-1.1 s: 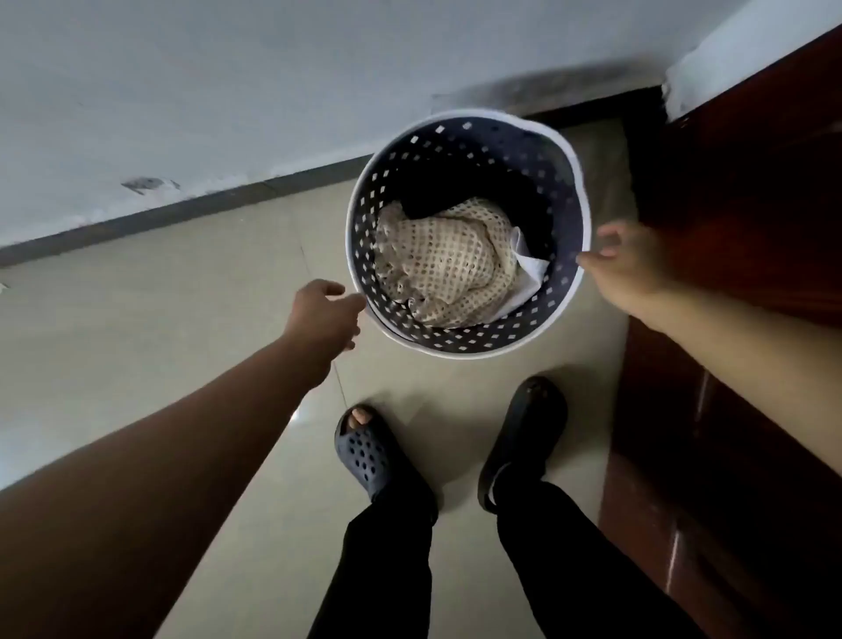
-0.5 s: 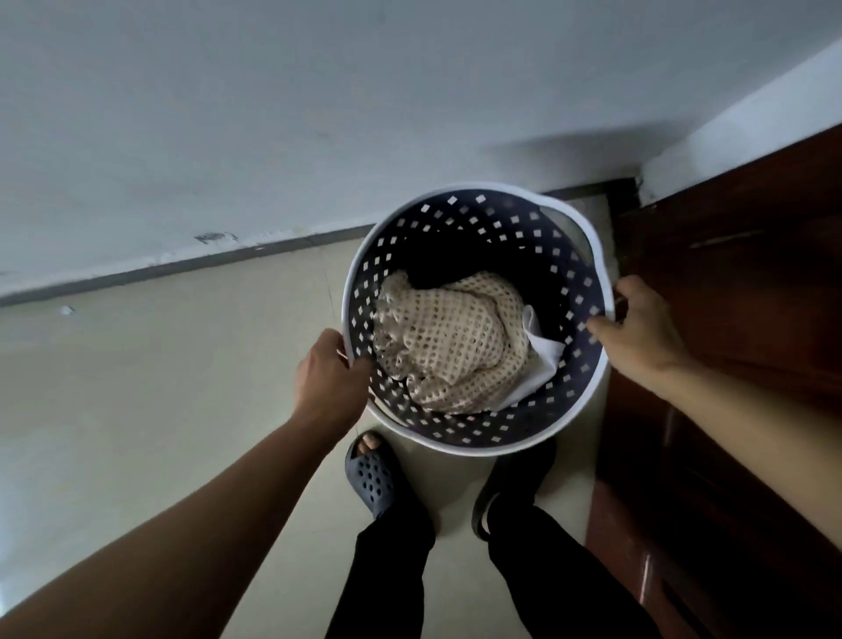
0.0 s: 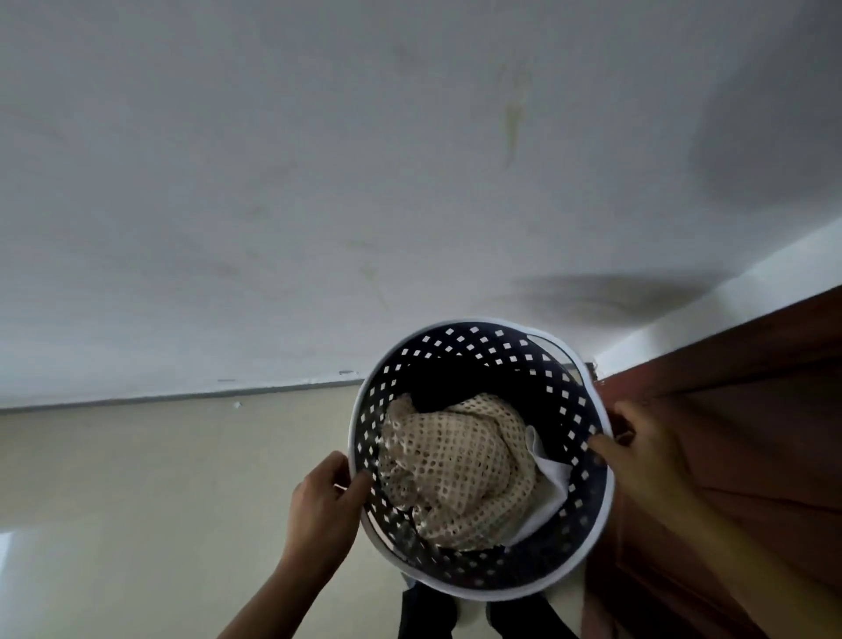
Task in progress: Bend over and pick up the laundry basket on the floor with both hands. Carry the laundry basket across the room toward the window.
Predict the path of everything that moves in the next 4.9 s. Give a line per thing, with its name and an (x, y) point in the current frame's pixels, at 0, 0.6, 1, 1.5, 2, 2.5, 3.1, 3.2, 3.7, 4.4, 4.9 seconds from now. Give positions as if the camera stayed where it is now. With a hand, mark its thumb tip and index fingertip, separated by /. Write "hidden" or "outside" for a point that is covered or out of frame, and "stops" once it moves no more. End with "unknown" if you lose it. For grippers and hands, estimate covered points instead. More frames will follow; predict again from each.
dark perforated laundry basket with white rim, holding clothes: (480, 458) (369, 510) outside hidden outside outside outside outside outside outside hidden
left hand: (366, 468)/(363, 486) outside unknown
right hand: (590, 438)/(589, 431) (604, 392)/(603, 381) (108, 280)/(170, 283) unknown

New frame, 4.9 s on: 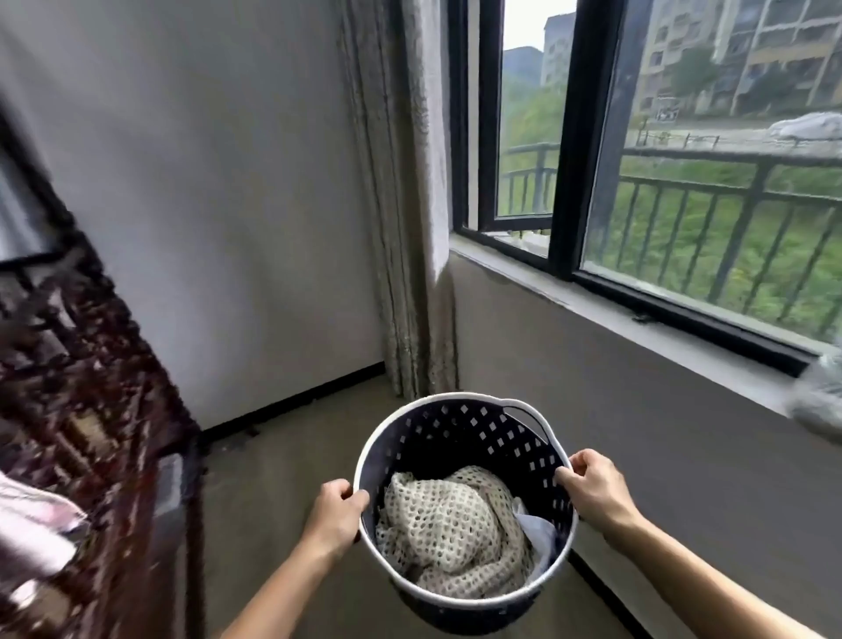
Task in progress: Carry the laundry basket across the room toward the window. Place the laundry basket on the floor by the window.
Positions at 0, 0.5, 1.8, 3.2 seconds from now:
dark perforated laundry basket with white rim, holding clothes: (466, 507) (427, 357) (320, 285) (345, 381)
left hand: (367, 498)/(351, 509) (361, 364)/(351, 365) (282, 294)/(279, 291) (320, 388)/(319, 392)
right hand: (559, 473)/(563, 479) (482, 333)/(485, 335) (350, 275)/(352, 277) (369, 379)/(370, 378)

